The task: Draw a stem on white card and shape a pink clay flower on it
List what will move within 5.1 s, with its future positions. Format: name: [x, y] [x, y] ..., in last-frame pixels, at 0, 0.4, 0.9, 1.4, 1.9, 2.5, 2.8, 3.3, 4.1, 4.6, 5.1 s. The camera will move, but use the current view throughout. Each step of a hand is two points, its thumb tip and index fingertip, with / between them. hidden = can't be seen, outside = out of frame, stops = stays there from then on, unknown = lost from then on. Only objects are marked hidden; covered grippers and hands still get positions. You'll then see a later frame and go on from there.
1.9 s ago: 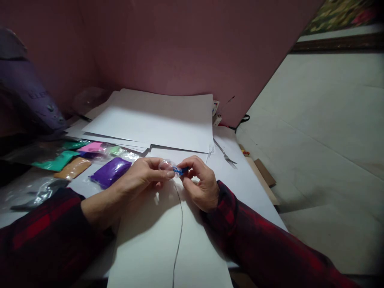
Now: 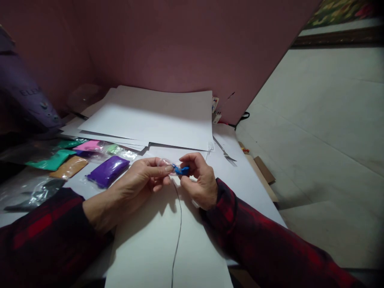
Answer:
small piece of blue clay: [182, 170] [182, 171] [184, 171] [183, 172] [185, 166] [187, 165] [191, 163] [182, 163] [186, 161] [180, 170] [188, 165]
left hand: [175, 167]/[168, 169] [175, 165]/[169, 168] [174, 165]/[167, 169] [174, 163]/[171, 170] [171, 161]/[164, 166] [169, 161]/[170, 170] [174, 163]/[173, 164] [178, 164]/[174, 168] [174, 165]/[171, 165] [172, 167]/[168, 168] [173, 169]/[171, 168]
right hand: [184, 178]/[181, 162] [184, 178]/[181, 162] [185, 177]/[181, 162] [183, 178]/[180, 165] [181, 172]/[180, 165] [181, 166]/[181, 163] [185, 164]/[185, 158] [183, 168]/[179, 156] [188, 164]/[184, 159] [182, 175]/[180, 169] [188, 171]/[185, 168]

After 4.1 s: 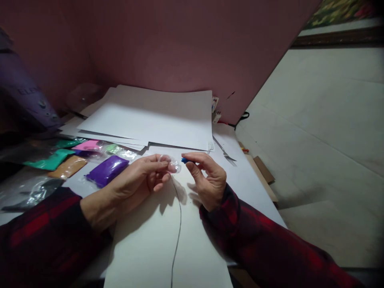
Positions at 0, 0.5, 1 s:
small piece of blue clay: [185, 161] [179, 169] [187, 165]
small clear plastic wrapper: [172, 165] [164, 166] [165, 170]
right hand: [187, 163]/[184, 158] [182, 174]/[180, 168] [188, 170]/[185, 167]

